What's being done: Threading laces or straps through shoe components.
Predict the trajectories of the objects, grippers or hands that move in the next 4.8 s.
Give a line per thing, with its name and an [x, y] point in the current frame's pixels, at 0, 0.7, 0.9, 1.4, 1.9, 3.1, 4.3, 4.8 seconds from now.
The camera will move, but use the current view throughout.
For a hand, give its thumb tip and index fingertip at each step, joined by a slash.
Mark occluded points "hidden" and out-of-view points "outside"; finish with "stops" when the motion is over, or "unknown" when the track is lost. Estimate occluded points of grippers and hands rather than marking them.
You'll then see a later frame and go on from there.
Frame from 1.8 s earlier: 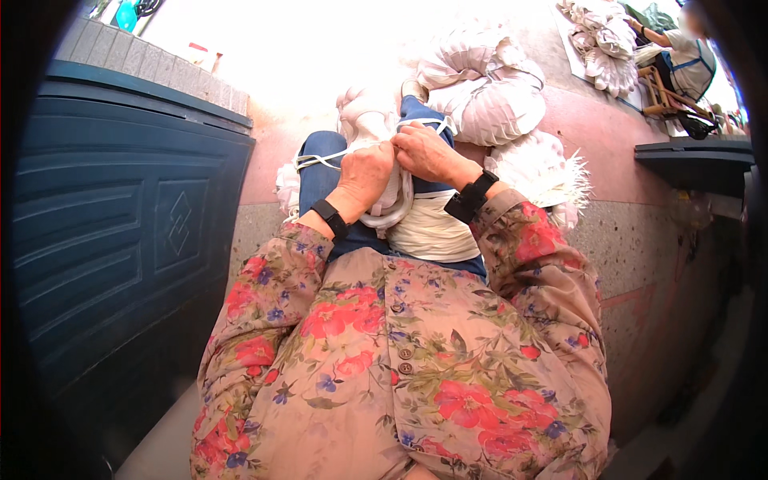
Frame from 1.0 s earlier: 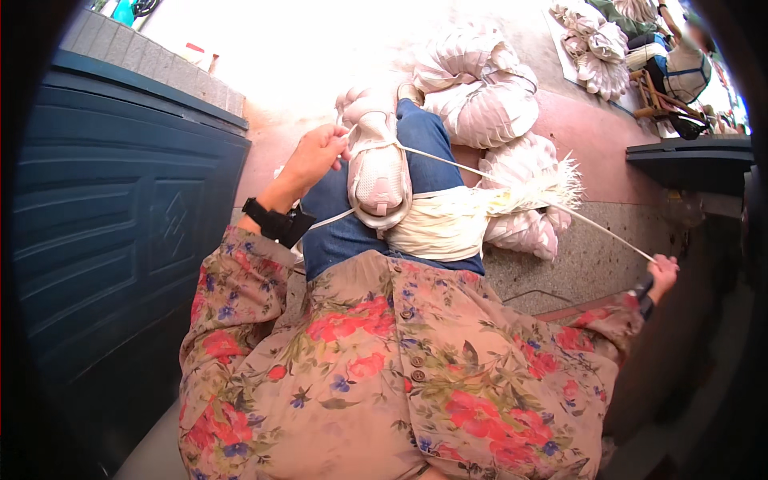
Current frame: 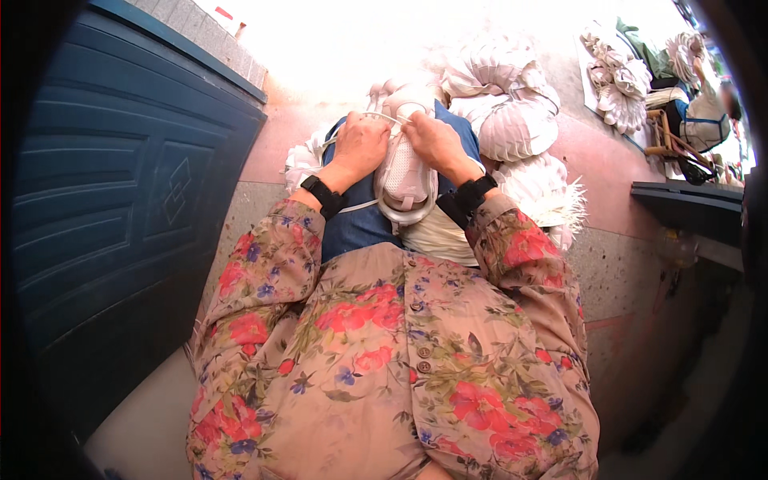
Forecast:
cream flat shoelace: [386, 116] [384, 122] [382, 123] [389, 133] [393, 130] [414, 144] [408, 134] [410, 136]
left hand: [385, 133]/[385, 133] [394, 152]/[385, 142] [386, 148]/[381, 144] [380, 150]/[380, 143] [384, 144]/[386, 142] [417, 157]/[412, 167] [390, 117]/[393, 115] [394, 138]/[390, 127]
right hand: [406, 126]/[416, 128] [400, 139]/[398, 154] [395, 140]/[398, 151] [399, 151]/[404, 156] [394, 147]/[401, 148] [422, 151]/[403, 149] [658, 49]/[627, 26] [698, 97]/[686, 77]

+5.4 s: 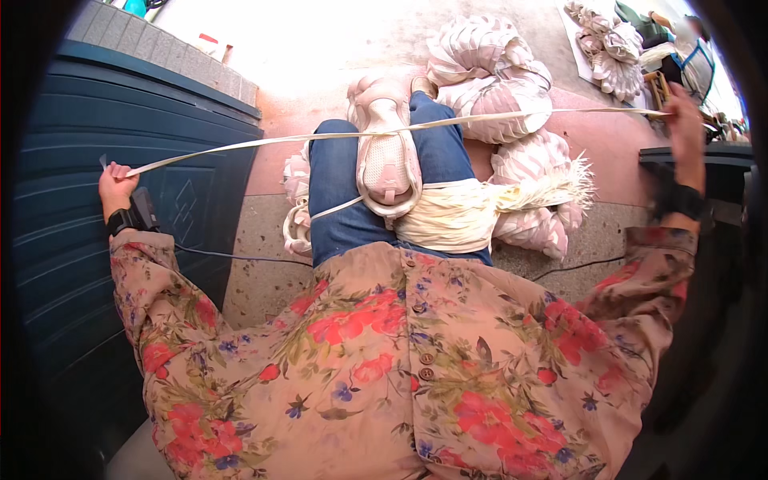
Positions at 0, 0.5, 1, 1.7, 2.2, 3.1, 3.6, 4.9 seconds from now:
cream flat shoelace: [384, 132] [388, 138] [381, 138] [389, 134] [391, 137] [386, 133] [407, 136] [361, 134]
left hand: [119, 153]/[115, 165] [350, 134]/[354, 141] [353, 150]/[351, 151] [367, 139]/[362, 140] [368, 151]/[361, 144] [391, 111]/[386, 101] [392, 124]/[388, 113] [340, 142]/[338, 142]
right hand: [671, 90]/[665, 80] [429, 140]/[427, 143] [409, 146]/[411, 144] [415, 139]/[417, 141] [424, 149]/[426, 148] [411, 149]/[413, 148] unknown

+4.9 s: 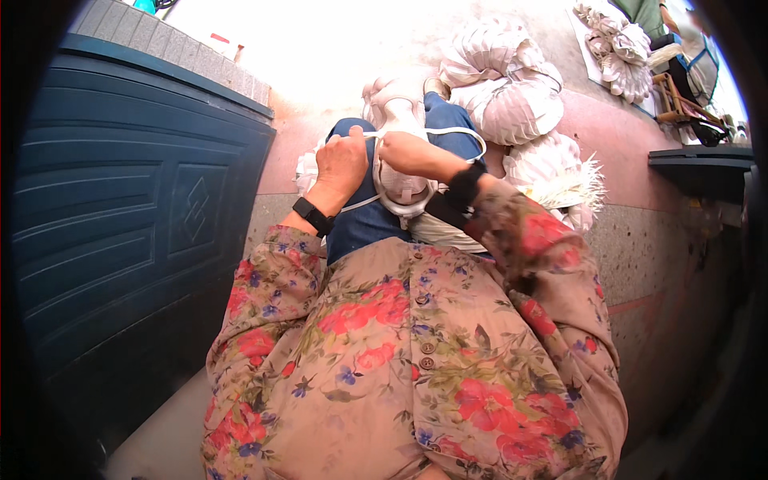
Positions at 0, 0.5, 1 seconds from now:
cream flat shoelace: [377, 134] [395, 135] [411, 135]
pale pink mesh shoe upper: [403, 172] [401, 159] [400, 156]
left hand: [356, 142]/[354, 142] [365, 131]/[362, 127] [389, 138]/[384, 133]

